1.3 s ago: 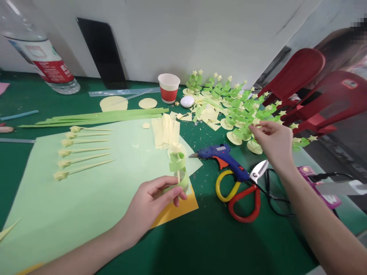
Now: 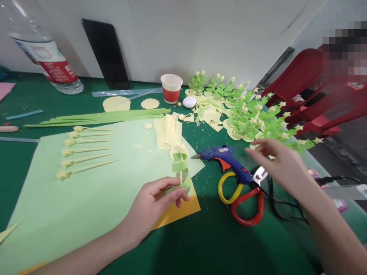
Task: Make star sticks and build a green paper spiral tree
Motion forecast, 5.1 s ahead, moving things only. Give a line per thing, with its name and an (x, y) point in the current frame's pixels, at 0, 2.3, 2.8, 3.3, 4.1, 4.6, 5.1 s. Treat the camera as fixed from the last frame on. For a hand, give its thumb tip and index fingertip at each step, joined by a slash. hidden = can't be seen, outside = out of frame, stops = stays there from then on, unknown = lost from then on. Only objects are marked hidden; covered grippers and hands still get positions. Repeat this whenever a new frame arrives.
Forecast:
green paper spiral tree with star stick: (181, 167) (180, 158) (178, 158) (176, 159) (204, 154) (231, 152) (219, 160)
blue hot glue gun: (225, 159) hidden hidden (246, 146) (279, 158) stops
left hand: (185, 188)/(185, 199) (182, 188)/(184, 188) (180, 189)/(182, 187) (180, 186)/(182, 188) (210, 197)/(219, 212) (218, 197)/(212, 197) (220, 200)/(206, 214)

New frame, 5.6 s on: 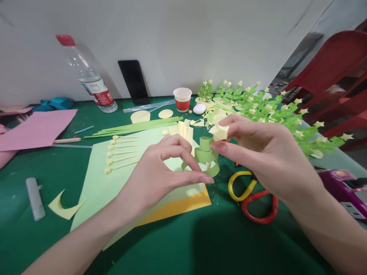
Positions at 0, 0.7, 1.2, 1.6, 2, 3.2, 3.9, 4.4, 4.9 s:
green paper spiral tree with star stick: (206, 154) (205, 154) (203, 155) (209, 144) (216, 136) (207, 147) (204, 150) (226, 122) (236, 117)
left hand: (214, 175)/(197, 183) (210, 168)/(194, 179) (208, 167)/(190, 174) (200, 160)/(186, 147) (198, 142)/(207, 144) (209, 157)/(201, 137) (208, 159)/(200, 142) (180, 143)/(184, 153) (199, 149)/(200, 152)
right hand: (211, 146)/(219, 154) (209, 148)/(216, 158) (205, 149)/(212, 159) (216, 134)/(224, 144) (221, 123)/(228, 132) (208, 140)/(224, 149) (207, 141)/(220, 154) (231, 114)/(233, 123) (246, 106)/(249, 115)

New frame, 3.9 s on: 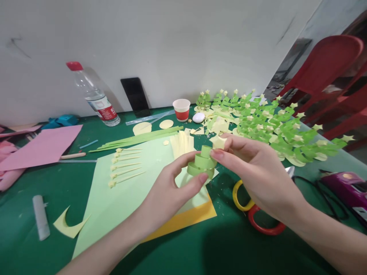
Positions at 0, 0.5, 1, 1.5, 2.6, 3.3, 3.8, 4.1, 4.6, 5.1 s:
green paper spiral tree with star stick: (205, 162) (223, 136) (233, 131) (253, 120) (176, 192) (173, 196) (172, 190) (171, 189) (169, 190) (174, 194)
pale yellow paper circle base: hidden (193, 162) (196, 160) (193, 135) (177, 193) stops
left hand: (210, 171)/(201, 153) (181, 155)/(186, 164) (201, 159)/(203, 162) (190, 136)/(190, 139) (177, 189)/(177, 176) (177, 192)/(175, 187) (172, 192)/(173, 198) (169, 190)/(169, 195) (169, 183)/(166, 188) (175, 189)/(172, 193)
right hand: (207, 154)/(220, 167) (228, 128)/(230, 136) (240, 120)/(244, 129) (261, 108)/(263, 117) (177, 190)/(182, 196) (177, 194)/(173, 201) (178, 190)/(170, 194) (184, 181)/(184, 183) (183, 230)/(173, 215) (243, 174)/(246, 164)

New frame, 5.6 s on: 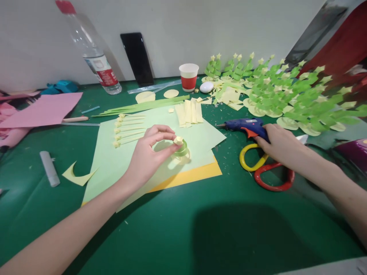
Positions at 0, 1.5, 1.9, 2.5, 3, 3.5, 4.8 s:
green paper spiral tree with star stick: (181, 148) (174, 145) (173, 145) (173, 145) (173, 145) (173, 145) (180, 147)
blue hot glue gun: (250, 127) (204, 150) (205, 149) (202, 148) (196, 145) (190, 143) (264, 120)
left hand: (181, 144)/(179, 146) (177, 138)/(175, 142) (177, 138)/(175, 142) (177, 138)/(175, 142) (177, 138)/(175, 142) (177, 139)/(175, 142) (179, 143)/(178, 144)
right hand: (253, 137)/(258, 137) (214, 162)/(225, 143) (216, 162)/(224, 143) (215, 164)/(225, 138) (209, 164)/(221, 133) (213, 155)/(211, 129) (248, 133)/(284, 138)

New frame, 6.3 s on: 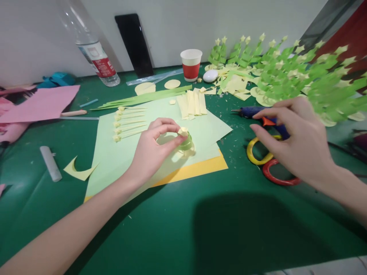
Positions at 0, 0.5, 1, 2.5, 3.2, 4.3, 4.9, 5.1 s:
right hand: (252, 123)/(253, 119) (217, 133)/(210, 139) (214, 141)/(215, 150) (220, 140)/(219, 143) (216, 141)/(217, 139) (212, 143)/(211, 137) (221, 138)/(217, 138) (219, 141)/(218, 146)

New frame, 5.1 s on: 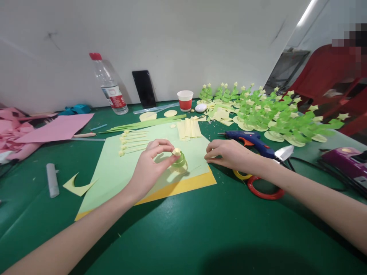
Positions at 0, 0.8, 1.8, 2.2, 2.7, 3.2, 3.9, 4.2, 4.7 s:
right hand: (208, 159)/(208, 164) (219, 138)/(225, 145) unknown

